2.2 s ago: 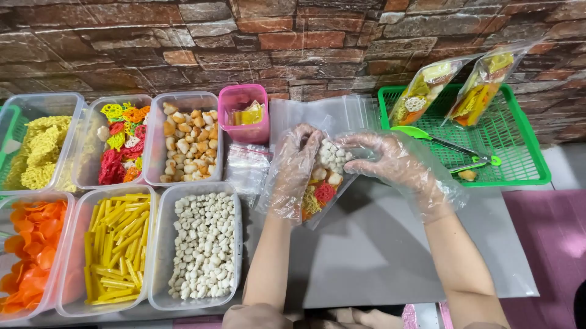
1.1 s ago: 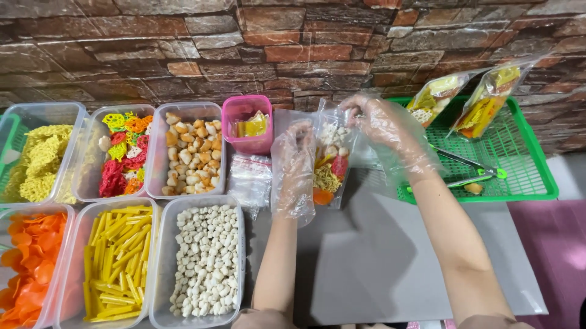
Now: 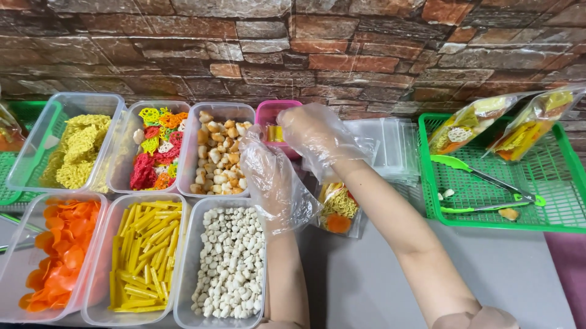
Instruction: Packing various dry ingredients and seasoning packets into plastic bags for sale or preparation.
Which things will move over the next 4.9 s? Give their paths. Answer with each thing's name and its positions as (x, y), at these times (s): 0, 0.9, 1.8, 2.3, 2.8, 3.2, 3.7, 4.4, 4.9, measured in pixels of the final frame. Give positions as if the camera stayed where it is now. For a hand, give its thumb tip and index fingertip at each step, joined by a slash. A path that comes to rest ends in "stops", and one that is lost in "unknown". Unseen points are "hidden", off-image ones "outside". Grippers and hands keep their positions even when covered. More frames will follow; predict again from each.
dark yellow oil sachet: (276, 133) (273, 134) (345, 145) (366, 165) (372, 166) (374, 162) (374, 157) (371, 153) (387, 148)
left hand: (279, 141)/(272, 123) (269, 138)/(259, 120) (340, 129)/(336, 123) (377, 149)/(375, 145) (391, 151)/(387, 147) (389, 148)/(385, 151) (390, 151)/(384, 145) (381, 158)/(377, 144) (362, 148)/(355, 138)
right hand: (287, 120)/(285, 129) (289, 122)/(287, 130) (352, 149)/(357, 136) (377, 152)/(376, 143) (391, 154)/(386, 153) (387, 154)/(385, 148) (381, 161)/(379, 144) (385, 155)/(380, 148) (383, 153)/(384, 143)

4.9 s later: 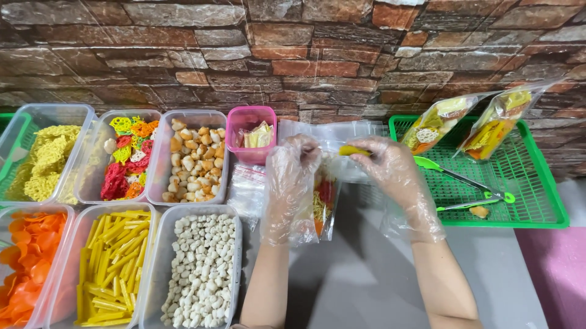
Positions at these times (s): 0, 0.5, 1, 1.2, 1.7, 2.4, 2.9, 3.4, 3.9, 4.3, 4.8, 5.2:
clear plastic bag of mixed dry ingredients: (321, 191) (321, 189) (330, 187) (331, 187) (335, 188) (339, 191) (333, 187) (333, 186) (339, 188) stops
dark yellow oil sachet: (354, 151) (373, 142) (386, 151) (377, 161) (368, 183) (364, 194) (353, 184) (352, 183) (361, 191) (358, 193) (354, 198) (352, 199)
left hand: (326, 152)/(319, 142) (301, 164)/(293, 169) (326, 154)/(330, 158) (326, 153)/(328, 161) (331, 154)/(334, 162) (338, 157)/(338, 165) (330, 154)/(329, 157) (335, 159)/(335, 164) stops
right hand: (347, 156)/(348, 146) (368, 147)/(366, 138) (384, 158)/(385, 139) (377, 167)/(381, 151) (374, 181)/(371, 169) (382, 189)/(373, 184) (364, 179)/(363, 168) (359, 178)/(356, 169) (379, 186)/(364, 193) (370, 187)/(353, 183) (365, 199)/(353, 194) (370, 192)/(359, 198)

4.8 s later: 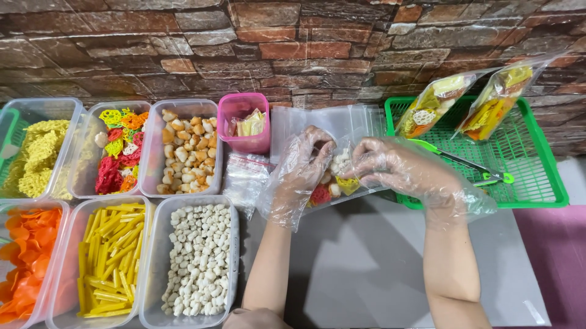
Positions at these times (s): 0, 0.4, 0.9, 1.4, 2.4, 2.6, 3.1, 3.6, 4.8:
dark yellow oil sachet: (348, 184) (346, 186) (340, 184) (340, 184) (343, 184) (342, 183) (344, 185) (344, 185) (332, 142)
left hand: (331, 144)/(332, 146) (327, 143)/(329, 146) (324, 143)/(323, 149) (321, 141)/(320, 144) (328, 142)/(326, 145) (326, 143)/(325, 146) (328, 144)/(326, 146) (326, 141)/(325, 143) (309, 131)/(307, 129)
right hand: (359, 184)/(347, 180) (364, 177)/(354, 184) (355, 171)/(363, 168) (362, 176)/(364, 175) (350, 182)/(357, 175) (350, 179)/(357, 170) (352, 186)/(355, 179) (348, 182)/(348, 180) (340, 161)/(338, 127)

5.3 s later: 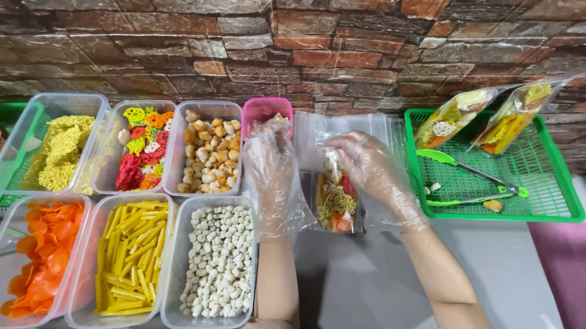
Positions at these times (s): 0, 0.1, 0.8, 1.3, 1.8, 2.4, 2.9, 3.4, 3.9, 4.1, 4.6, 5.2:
pale yellow seasoning sachet: (273, 128) (273, 128) (273, 128) (260, 130) (263, 115) (321, 132) (359, 139) (369, 148) (362, 143) (366, 144) (366, 146) (362, 149)
left hand: (283, 136)/(292, 132) (261, 135)/(271, 128) (254, 128)/(240, 121) (254, 127)/(243, 118) (253, 129)/(244, 117) (312, 130)/(312, 128) (365, 141)/(362, 136) (366, 149)/(366, 135) (358, 141)/(357, 123) (360, 142)/(360, 126) (365, 145)/(360, 138) (349, 158)/(345, 145)
right hand: (337, 148)/(326, 146) (316, 145)/(306, 142) (281, 129)/(275, 131) (259, 120)/(246, 123) (263, 112)/(262, 110) (325, 137)/(331, 120) (356, 152)/(360, 135) (377, 154)/(370, 151) (389, 146)/(367, 142) (367, 156)/(368, 121) (365, 152)/(366, 143) (378, 153)/(369, 154)

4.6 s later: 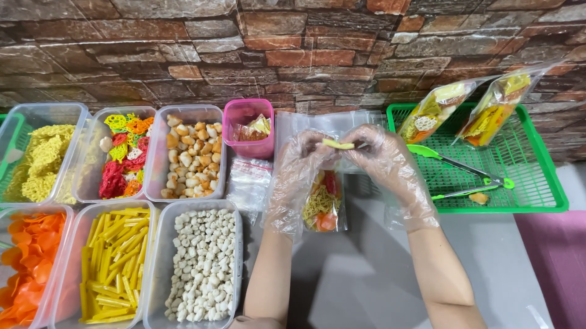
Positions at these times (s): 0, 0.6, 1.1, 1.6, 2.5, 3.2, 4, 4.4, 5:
clear plastic bag of mixed dry ingredients: (325, 187) (325, 187) (325, 187) (325, 187) (333, 176) (336, 178) stops
dark yellow oil sachet: (329, 152) (329, 152) (329, 152) (329, 152) (356, 172) (359, 178) (361, 184) stops
pale yellow seasoning sachet: (338, 144) (335, 148) (328, 148) (358, 135) (364, 148) (360, 158) (353, 170) (344, 174) (338, 183)
left hand: (337, 144)/(334, 137) (324, 158)/(321, 145) (330, 148)/(321, 136) (292, 165)/(289, 166) (322, 149)/(327, 151) (328, 150)/(330, 151) stops
right hand: (339, 151)/(340, 142) (352, 151)/(343, 153) (333, 155)/(332, 139) (368, 134)/(362, 127) (373, 146)/(376, 126) (369, 158)/(368, 138) (367, 164)/(366, 151) (356, 169)/(360, 158) (357, 179)/(354, 172)

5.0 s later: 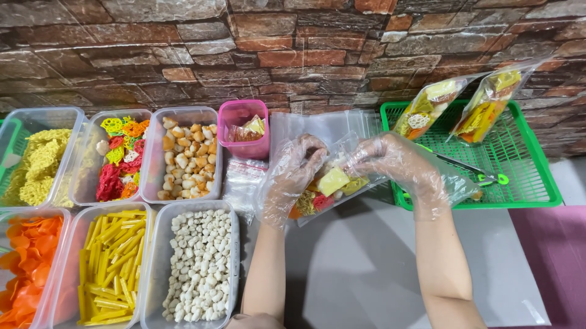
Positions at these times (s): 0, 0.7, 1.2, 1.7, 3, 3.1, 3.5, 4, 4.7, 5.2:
clear plastic bag of mixed dry ingredients: (330, 180) (323, 165) (310, 177) (313, 189) stops
dark yellow oil sachet: (353, 185) (339, 145) hidden hidden hidden hidden hidden hidden hidden hidden
pale yellow seasoning sachet: (332, 181) (322, 151) (311, 155) hidden hidden hidden hidden hidden hidden hidden
red-brown chili powder sachet: (243, 134) (243, 134) (243, 134) (243, 134) (323, 134) (330, 133) (336, 131) (345, 158) (332, 159) (330, 151)
left hand: (325, 148)/(325, 150) (297, 141)/(298, 141) (281, 143)/(282, 145) (222, 139)/(215, 127) (313, 135)/(306, 131) (317, 137)/(309, 130) (329, 144)/(321, 140) (337, 152)/(332, 147) (330, 138)/(329, 135) (328, 139)/(325, 133)
right hand: (351, 177)/(348, 170) (349, 138)/(347, 115) (323, 145)/(314, 134) (261, 88)/(224, 111) (335, 132)/(339, 130) (341, 131)/(346, 130) (347, 140)/(354, 133) (343, 151)/(341, 144) (339, 144)/(340, 140) (334, 152)/(336, 132)

